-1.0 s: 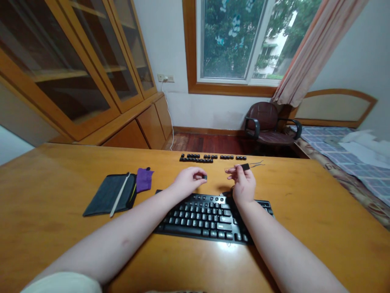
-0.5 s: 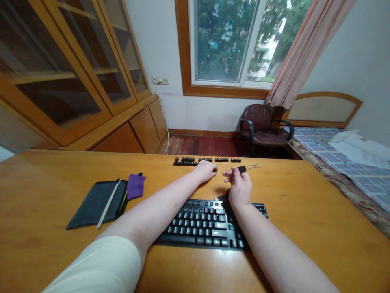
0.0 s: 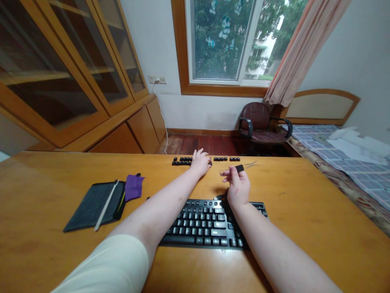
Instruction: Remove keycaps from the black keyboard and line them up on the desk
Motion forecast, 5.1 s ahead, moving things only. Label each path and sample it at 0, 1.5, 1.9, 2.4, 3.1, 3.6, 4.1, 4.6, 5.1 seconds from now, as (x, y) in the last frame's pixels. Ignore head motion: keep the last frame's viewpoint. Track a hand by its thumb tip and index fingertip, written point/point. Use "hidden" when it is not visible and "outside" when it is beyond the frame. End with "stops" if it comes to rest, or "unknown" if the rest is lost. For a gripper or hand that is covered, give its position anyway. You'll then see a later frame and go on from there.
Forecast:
wire keycap puller: (239, 168) (235, 169) (211, 188) (209, 194) (208, 199) (205, 207) (208, 201) (214, 194) (214, 195)
left hand: (211, 166)/(211, 162) (206, 187)/(209, 183) (210, 218)/(210, 200) (210, 220)/(208, 206) (208, 216)/(208, 206) (208, 217)/(209, 209) (207, 214)/(208, 207) (206, 208)/(208, 202) (203, 205)/(206, 199)
right hand: (234, 168)/(231, 168) (230, 169)/(225, 169) (210, 190)/(210, 193) (207, 195)/(207, 201) (206, 202)/(207, 206) (205, 210)/(206, 211) (207, 205)/(209, 207) (212, 196)/(211, 200) (211, 197)/(209, 201)

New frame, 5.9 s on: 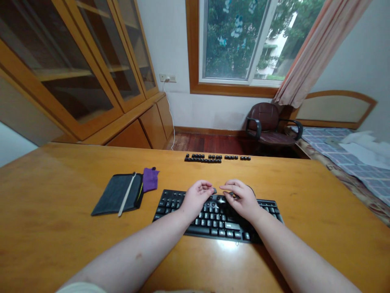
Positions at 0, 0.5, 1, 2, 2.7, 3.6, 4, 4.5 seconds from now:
wire keycap puller: (232, 194) (234, 154) (228, 159) hidden (228, 189) (227, 196) (235, 190) (237, 195)
small black keycap: (214, 190) (228, 158) (222, 162) stops
left hand: (214, 189)/(210, 187) (213, 191)/(212, 187) (213, 192)/(214, 189) (215, 196)/(216, 192) (227, 212)/(225, 203) (227, 210)/(226, 203) (224, 202)/(225, 195) (220, 198)/(222, 192)
right hand: (226, 194)/(220, 189) (230, 159)/(229, 155) (225, 163)/(226, 161) unknown

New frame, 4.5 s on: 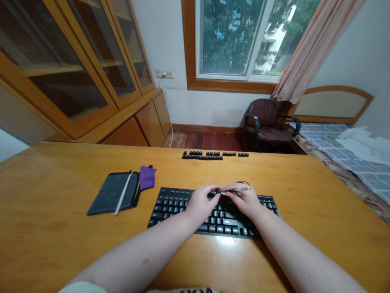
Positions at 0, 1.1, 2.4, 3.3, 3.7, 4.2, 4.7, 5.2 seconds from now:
wire keycap puller: (235, 191) (229, 197) (230, 157) (228, 157) (228, 157) (244, 163) (226, 185) (224, 190)
wide black keycap: (218, 191) (219, 188) (226, 159) stops
left hand: (218, 195)/(220, 189) (217, 188)/(215, 187) (221, 197)/(225, 196) (221, 197)/(225, 196) (221, 197)/(226, 196) (228, 212)/(226, 189) (227, 209)/(224, 194) (228, 209)/(224, 197)
right hand: (226, 194)/(222, 193) (226, 195)/(220, 190) (227, 160)/(227, 158) (226, 159)/(225, 157) (225, 158)/(225, 156) (242, 164)/(236, 164) (225, 187)/(223, 189) (221, 195)/(221, 197)

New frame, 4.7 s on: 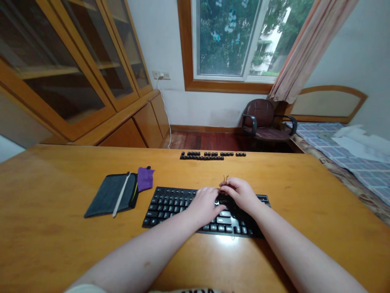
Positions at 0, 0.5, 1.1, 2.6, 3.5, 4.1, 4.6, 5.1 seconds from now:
wire keycap puller: (224, 184) (222, 189) (225, 192) (250, 174) (239, 147) (235, 156) stops
small black keycap: hidden hidden hidden (221, 196) (233, 149) (229, 159) stops
left hand: (225, 208)/(222, 194) (226, 208)/(222, 196) (227, 205)/(227, 197) (224, 201)/(225, 193) (218, 192)/(218, 185) (217, 190)/(219, 186) unknown
right hand: (222, 186)/(220, 188) (219, 194)/(219, 196) (225, 193)/(224, 198) (250, 173)/(247, 175) (237, 152)/(236, 148) (232, 160)/(231, 158) stops

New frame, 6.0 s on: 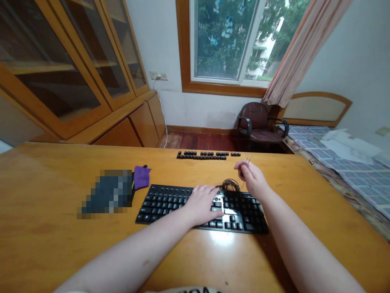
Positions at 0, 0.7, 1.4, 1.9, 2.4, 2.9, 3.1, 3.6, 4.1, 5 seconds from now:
wire keycap puller: (243, 170) (223, 183) (220, 189) (222, 191) (222, 191) (224, 190) (225, 190) (233, 184) (232, 190) (225, 193)
left hand: (224, 215)/(222, 189) (224, 205)/(223, 194) (223, 205)/(219, 199) (223, 206)/(219, 200) (222, 205)/(220, 200) (223, 204)/(220, 200) (223, 203)/(221, 200) (220, 195)/(223, 190) (219, 194)/(222, 189) (219, 191)/(216, 188)
right hand: (240, 166)/(234, 169) (222, 184)/(220, 188) (219, 194)/(218, 196) (220, 197)/(219, 197) (220, 197)/(220, 198) (221, 196)/(220, 196) (221, 196)/(220, 196) (228, 187)/(224, 188) (226, 194)/(222, 193) (224, 191)/(219, 186)

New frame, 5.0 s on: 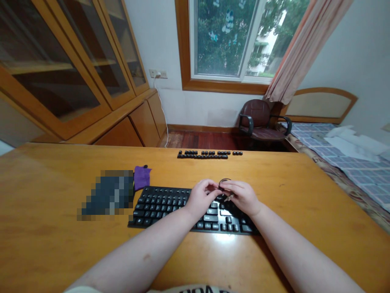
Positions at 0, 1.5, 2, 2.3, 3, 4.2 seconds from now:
wire keycap puller: (227, 194) (234, 157) (234, 158) (234, 158) (233, 158) (226, 186)
small black keycap: (219, 187) (229, 158) stops
left hand: (220, 192)/(218, 189) (219, 191)/(220, 193) (219, 191)/(221, 193) (220, 191)/(220, 193) (219, 191)/(220, 194) (227, 208)/(225, 198)
right hand: (226, 192)/(220, 186) (233, 160)/(230, 157) (232, 160)/(229, 157) (231, 159)/(229, 157) (231, 159)/(230, 157) (224, 189)/(224, 195)

